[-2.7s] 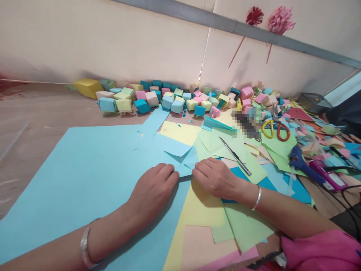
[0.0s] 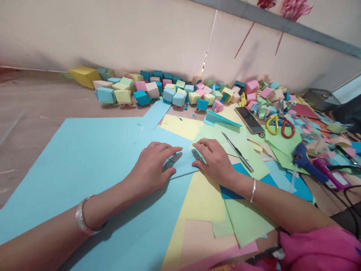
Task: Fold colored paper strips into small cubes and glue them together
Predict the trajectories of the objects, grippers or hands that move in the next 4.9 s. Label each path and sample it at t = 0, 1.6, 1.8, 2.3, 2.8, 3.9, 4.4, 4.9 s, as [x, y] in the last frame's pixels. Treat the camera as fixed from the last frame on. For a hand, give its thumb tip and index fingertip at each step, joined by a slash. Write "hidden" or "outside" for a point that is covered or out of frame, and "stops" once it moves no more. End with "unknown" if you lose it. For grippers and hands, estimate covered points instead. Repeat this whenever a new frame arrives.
light blue folded paper: [183, 163] [180, 150] [178, 148] [184, 151] [184, 152] [192, 146] [192, 148] [187, 154]
left hand: [173, 167]/[182, 150] [174, 150]/[177, 152] [173, 149]/[176, 151] [177, 156]/[181, 153] [181, 158]/[182, 155] [177, 162]/[167, 161] [179, 161]/[168, 163] [179, 158]/[174, 158]
right hand: [194, 161]/[192, 148] [229, 230]/[222, 213] [203, 160]/[207, 150] [199, 153]/[203, 157] [199, 154]/[205, 147] [203, 148]/[204, 148] [203, 149]/[205, 150] [200, 154]/[204, 157]

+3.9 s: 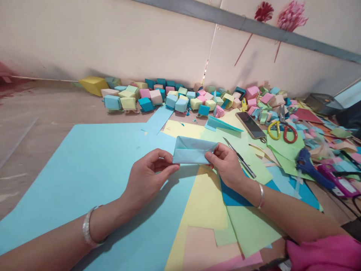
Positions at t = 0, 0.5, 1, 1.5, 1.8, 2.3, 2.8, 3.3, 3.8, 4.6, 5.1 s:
light blue folded paper: [195, 151] [194, 153] [190, 159] [188, 168] [188, 167] [178, 162] [184, 169] [191, 177] [187, 168] stops
left hand: [180, 167]/[170, 166] [181, 166]/[171, 168] [182, 163]/[177, 163] [178, 165]/[178, 166] [175, 164]/[178, 162] [191, 170]/[194, 157] [187, 169]/[194, 162] [183, 178]/[196, 170] [189, 177]/[194, 174] [188, 177]/[190, 183] [186, 175]/[186, 179]
right hand: [205, 153]/[206, 153] [205, 154]/[207, 155] [202, 160]/[207, 162] [201, 166]/[196, 161] [204, 169]/[198, 165] [202, 174]/[191, 172] [213, 174]/[203, 172] [209, 183]/[202, 186] [204, 169]/[204, 175] [204, 174]/[205, 174] [200, 170]/[202, 172]

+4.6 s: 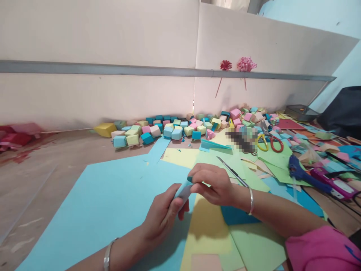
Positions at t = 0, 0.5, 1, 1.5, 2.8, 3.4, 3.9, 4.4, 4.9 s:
left hand: [184, 196]/[189, 204] [184, 196]/[186, 201] [186, 198]/[188, 208] [179, 192]/[183, 195] [176, 191]/[178, 189] [178, 190]/[178, 190] [181, 189]/[180, 191] [181, 190]/[180, 189] [181, 191]/[180, 194]
right hand: [194, 190]/[195, 191] [192, 188]/[193, 189] [194, 187]/[197, 192] [192, 193]/[193, 188] [188, 190]/[184, 187] [188, 186]/[185, 182] [188, 187]/[188, 191] [187, 189]/[186, 190] [185, 191]/[187, 192]

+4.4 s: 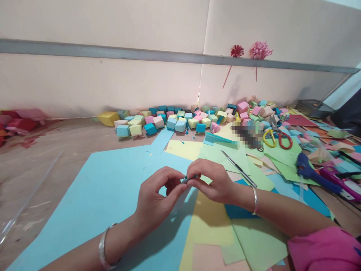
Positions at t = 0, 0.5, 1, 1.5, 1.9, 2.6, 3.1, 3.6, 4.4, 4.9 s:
light blue folded paper: [187, 185] [185, 183] [186, 183] [188, 185] [189, 185] [185, 195] [184, 191] [185, 194] [184, 167] [182, 165]
left hand: [184, 183]/[183, 182] [184, 183]/[183, 186] [184, 184]/[185, 183] [183, 184]/[183, 188] [180, 184]/[183, 188] [184, 183]/[183, 187] [184, 178]/[183, 175] [182, 175]/[183, 173] [180, 175]/[183, 174] [175, 171]/[179, 169]
right hand: [191, 182]/[190, 183] [189, 184]/[191, 185] [191, 180]/[194, 186] [194, 180]/[196, 189] [189, 184]/[186, 179] [189, 185]/[197, 189] [194, 170]/[193, 172] [195, 170]/[197, 176] [186, 180]/[189, 180] [200, 165]/[192, 163]

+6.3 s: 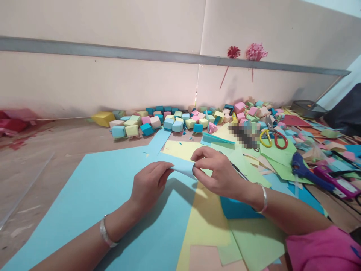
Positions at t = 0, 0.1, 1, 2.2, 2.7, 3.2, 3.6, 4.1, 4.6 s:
light blue folded paper: [183, 168] [183, 168] [180, 178] [180, 179] [179, 182] [178, 182] [179, 183] [179, 185] [182, 187]
left hand: [171, 169]/[173, 168] [171, 169]/[173, 169] [181, 185]/[186, 190] [183, 184]/[186, 191] [183, 186]/[187, 192] [181, 183]/[184, 188] [184, 187]/[187, 195] [185, 189]/[188, 191] [186, 192]/[190, 202]
right hand: [195, 169]/[199, 180] [196, 169]/[200, 181] [190, 174]/[191, 177] [189, 177]/[188, 176] [192, 177]/[188, 181] [192, 176]/[188, 182] [190, 181]/[187, 184] [190, 184]/[191, 189] [193, 184]/[197, 192]

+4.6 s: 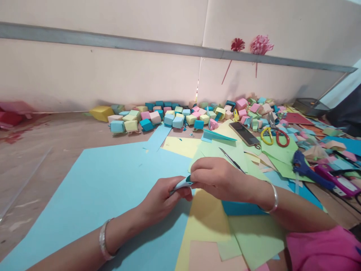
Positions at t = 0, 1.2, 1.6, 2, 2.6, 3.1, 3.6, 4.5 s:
light blue folded paper: [182, 184] [179, 181] [181, 180] [181, 181] [182, 198] [180, 179] [181, 162] [181, 173]
left hand: [186, 189]/[191, 199] [187, 185]/[191, 182] [180, 181]/[184, 178] [179, 180]/[183, 179] [183, 172]/[181, 174] [182, 175]/[179, 169] [173, 170]/[177, 169] [175, 171]/[176, 172]
right hand: [194, 181]/[198, 189] [189, 179]/[186, 178] [190, 178]/[186, 179] [187, 179]/[187, 177] [189, 176]/[191, 178] [193, 164]/[191, 162] [189, 156]/[191, 158] [191, 168]/[189, 168]

